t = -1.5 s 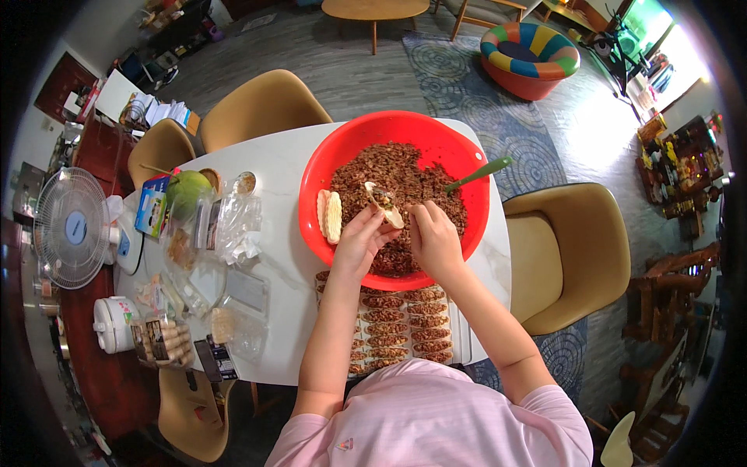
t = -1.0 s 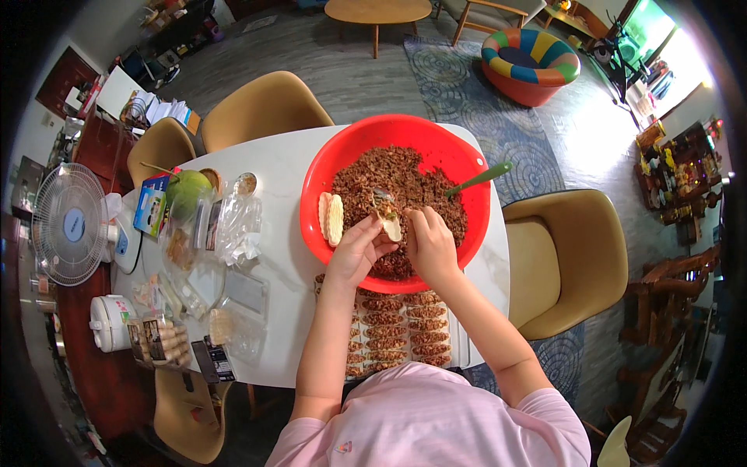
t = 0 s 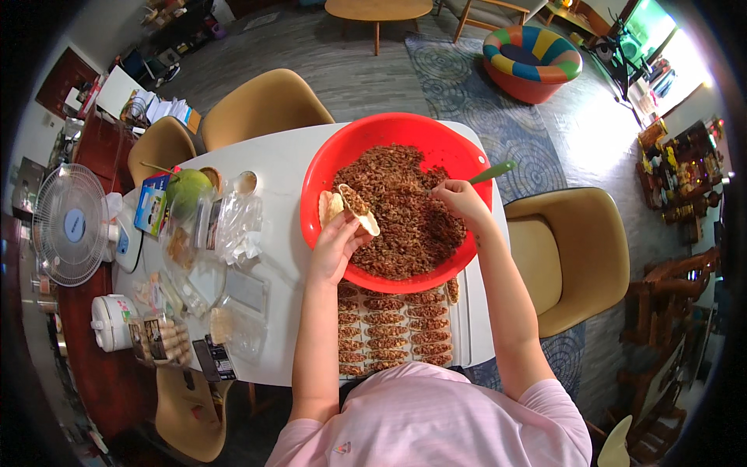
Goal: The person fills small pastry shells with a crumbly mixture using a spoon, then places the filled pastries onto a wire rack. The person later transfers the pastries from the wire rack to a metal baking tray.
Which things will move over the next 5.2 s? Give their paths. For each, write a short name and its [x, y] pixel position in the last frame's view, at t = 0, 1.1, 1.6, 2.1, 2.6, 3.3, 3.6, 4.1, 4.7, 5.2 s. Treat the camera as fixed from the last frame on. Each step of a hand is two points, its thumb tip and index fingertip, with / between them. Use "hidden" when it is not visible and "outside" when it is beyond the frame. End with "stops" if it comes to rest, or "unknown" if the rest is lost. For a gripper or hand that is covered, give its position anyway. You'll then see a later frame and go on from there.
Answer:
boat-shaped pastry shell: [358, 209] [381, 193] [383, 195] [384, 193] [391, 197] [386, 194] [395, 199] [394, 205] stops
small metal spoon: [430, 191] [425, 213] [417, 207] [426, 209] [426, 203] [428, 213] [419, 205] [423, 207] [434, 196] [437, 205]
left hand: [354, 222]/[360, 210] [373, 199]/[380, 198] [381, 205]/[383, 197] [377, 208]/[379, 199] [384, 211]/[387, 199] [384, 209]/[385, 198] [393, 212]/[395, 196] [379, 218]/[387, 201] [378, 217]/[391, 207] [376, 218]/[387, 202]
right hand: [435, 193]/[434, 198] [440, 229]/[442, 227] [429, 215]/[431, 220] [446, 218]/[438, 223] [447, 211]/[439, 217] [450, 222]/[446, 229] [439, 209]/[435, 214] [442, 215]/[433, 220] [451, 207]/[445, 211] [456, 214]/[449, 219]

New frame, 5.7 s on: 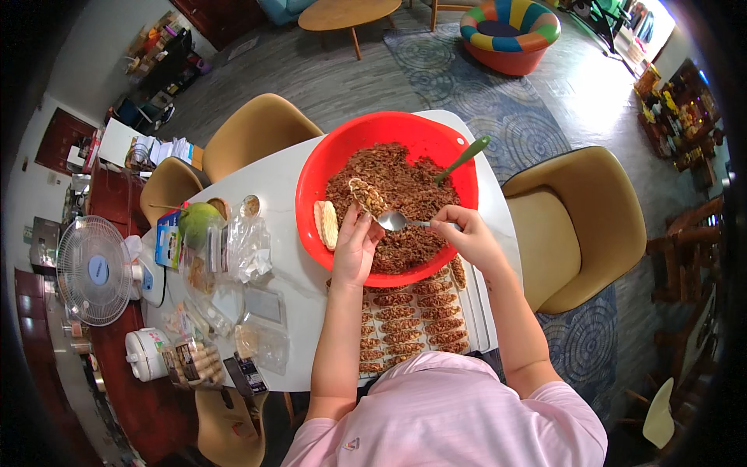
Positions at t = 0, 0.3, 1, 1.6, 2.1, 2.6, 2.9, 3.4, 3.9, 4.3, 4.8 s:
boat-shaped pastry shell: [369, 200] [366, 203] [353, 207] [361, 210] [382, 207] [379, 208] [384, 210] stops
small metal spoon: [414, 223] [418, 223] [436, 186] [435, 199] [402, 203] [416, 195] [398, 199] [406, 195] [419, 197] stops
left hand: [364, 217]/[363, 197] [360, 219]/[359, 199] [347, 221]/[350, 203] [355, 226]/[354, 205] [373, 218]/[377, 201] [371, 218]/[373, 200] [373, 225]/[371, 203] stops
right hand: [435, 222]/[434, 230] [442, 223]/[438, 231] [443, 189]/[446, 193] [439, 202]/[438, 208] [422, 215]/[419, 207] [432, 206]/[430, 207] [421, 204]/[418, 209] [430, 200]/[422, 206] [441, 204]/[434, 210] stops

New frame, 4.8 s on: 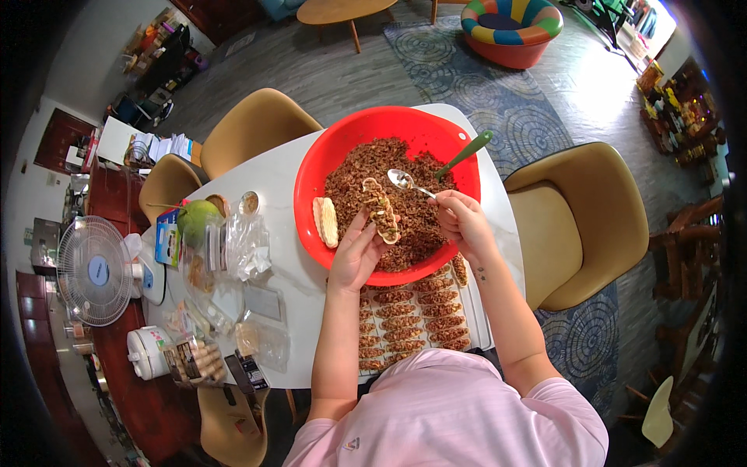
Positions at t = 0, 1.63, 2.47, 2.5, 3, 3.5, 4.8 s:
boat-shaped pastry shell: [381, 211] [389, 213] [377, 208] [378, 207] [371, 198] [362, 201] [470, 261]
small metal spoon: [420, 189] [390, 190] [415, 204] [415, 204] [407, 213] [433, 201] hidden
left hand: [370, 225]/[375, 199] [382, 224]/[371, 201] [369, 222]/[373, 201] [369, 222]/[372, 201] [368, 215]/[361, 194] [356, 218]/[358, 199] [378, 234]/[377, 215]
right hand: [441, 198]/[432, 202] [416, 190]/[411, 195] [437, 207]/[429, 214] [438, 208]/[430, 214] [433, 219]/[431, 222] [456, 207]/[452, 209] [481, 289]/[492, 280]

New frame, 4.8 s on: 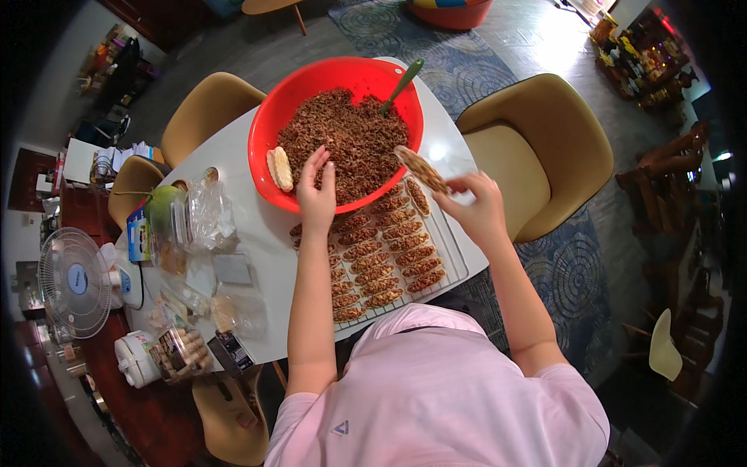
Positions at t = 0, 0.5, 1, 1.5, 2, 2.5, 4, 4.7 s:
boat-shaped pastry shell: [421, 170] [439, 233] stops
boat-shaped pastry shell: [282, 168] [282, 168] [282, 168] [282, 168] [282, 168] [283, 165] [296, 178] [304, 161]
left hand: [329, 164]/[326, 149] [334, 187]/[319, 168] [337, 188]/[323, 170] unknown
right hand: [440, 198]/[449, 189] [443, 251]/[452, 246] [440, 253]/[449, 249] [440, 253]/[449, 248] [440, 254]/[448, 247] [452, 250]/[461, 240] [365, 94]/[370, 93] [370, 97]/[374, 105]

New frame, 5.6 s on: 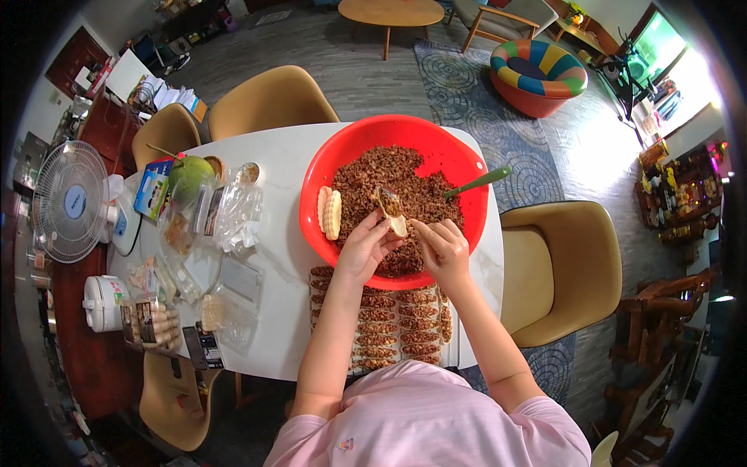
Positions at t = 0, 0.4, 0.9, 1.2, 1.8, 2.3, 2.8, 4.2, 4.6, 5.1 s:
small metal spoon: [406, 216] [412, 200] [430, 200] [430, 194] [408, 220] [423, 210] [423, 200] [427, 198] [419, 183] [427, 184]
boat-shaped pastry shell: [391, 211] [389, 220] [354, 210] [372, 200] [379, 192] [383, 195] [384, 195] [397, 202] [397, 206] [397, 214]
left hand: [385, 220]/[392, 207] [379, 229]/[388, 213] [345, 225]/[353, 208] [367, 210]/[373, 199] [375, 198]/[381, 195] [383, 204]/[389, 197] [380, 208]/[384, 192] [390, 213]/[390, 191] [390, 219]/[382, 196] [384, 220]/[390, 196]
right hand: [422, 238]/[417, 222] [433, 211]/[431, 204] [445, 196]/[437, 200] [451, 196]/[442, 196] [422, 247]/[419, 230] [450, 224]/[442, 217] [456, 208]/[444, 203] [459, 204]/[447, 202] [453, 186]/[442, 184] [451, 190]/[442, 187]

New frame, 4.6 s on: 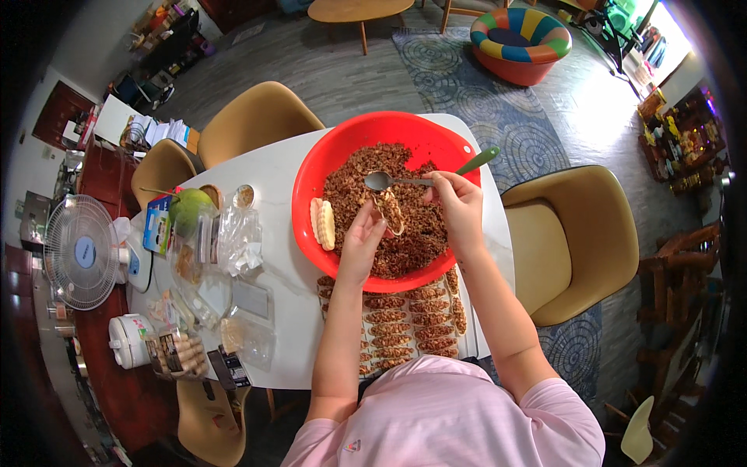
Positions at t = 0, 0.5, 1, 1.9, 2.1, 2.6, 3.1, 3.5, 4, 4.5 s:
small metal spoon: [404, 181] [416, 178] [416, 183] [421, 195] [421, 191] [397, 187] [398, 166] [407, 197] [419, 208] [423, 222]
boat-shaped pastry shell: [388, 207] [387, 216] [384, 216] [382, 204] [382, 202] [386, 207] [382, 206] [380, 201] [376, 198] [373, 198]
left hand: [382, 221]/[373, 198] [374, 224]/[378, 198] [371, 226]/[377, 202] [371, 221]/[373, 194] [374, 221]/[368, 193] [382, 220]/[371, 193] [379, 220]/[367, 193] [377, 217]/[368, 191] [367, 218]/[366, 194] [371, 213]/[363, 190]
right hand: [439, 178]/[428, 178] [442, 181]/[432, 179] [444, 185]/[434, 184] [457, 191]/[445, 191] [462, 189]/[448, 189] [420, 184]/[413, 183] [429, 160]/[418, 161] [440, 189]/[429, 188] [453, 205]/[441, 204] [462, 214]/[449, 215]

